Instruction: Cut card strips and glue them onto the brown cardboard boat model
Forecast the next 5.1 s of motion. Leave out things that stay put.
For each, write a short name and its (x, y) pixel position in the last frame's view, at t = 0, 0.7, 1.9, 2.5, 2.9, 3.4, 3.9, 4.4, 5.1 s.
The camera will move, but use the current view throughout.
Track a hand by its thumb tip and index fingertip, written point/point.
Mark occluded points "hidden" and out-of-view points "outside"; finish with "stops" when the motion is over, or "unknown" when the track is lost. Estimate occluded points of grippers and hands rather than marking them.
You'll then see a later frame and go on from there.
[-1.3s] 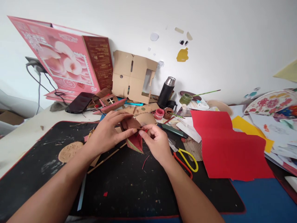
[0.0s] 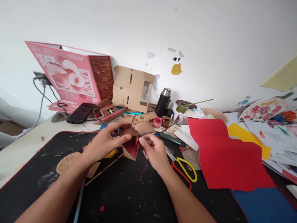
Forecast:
brown and red cardboard boat model: (130, 142) (129, 139) (129, 132) (132, 132) (131, 132) (126, 130) (126, 139) (136, 145) (133, 143)
small thin paintbrush: (146, 135) (145, 135) (146, 134) (147, 135) (146, 135) (146, 135) (153, 140) (158, 141) (153, 140)
left hand: (134, 134)/(132, 123) (132, 131)/(131, 120) (129, 130)/(125, 113) (132, 134)/(127, 111) (131, 133)/(126, 112) (125, 124)/(122, 110) (129, 138)/(128, 117) (138, 147)/(142, 126) (131, 137)/(133, 123)
right hand: (139, 137)/(140, 143) (142, 134)/(142, 143) (142, 134)/(140, 147) (139, 138)/(140, 148) (138, 139)/(137, 147) (142, 136)/(137, 147) (156, 128)/(147, 135) (159, 127)/(151, 132) (153, 133)/(149, 139)

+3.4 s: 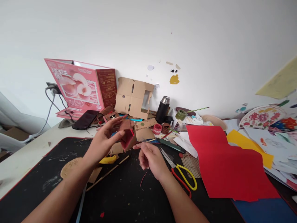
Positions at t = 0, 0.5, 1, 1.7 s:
brown and red cardboard boat model: (127, 136) (127, 145) (137, 151) (133, 149)
small thin paintbrush: (146, 141) (152, 146) (157, 147) (152, 146)
left hand: (126, 130)/(124, 118) (130, 144)/(129, 125) (138, 153)/(142, 132) (132, 143)/(133, 130)
right hand: (142, 142)/(137, 153) (154, 135)/(146, 141) (158, 133)/(150, 139) (152, 139)/(148, 145)

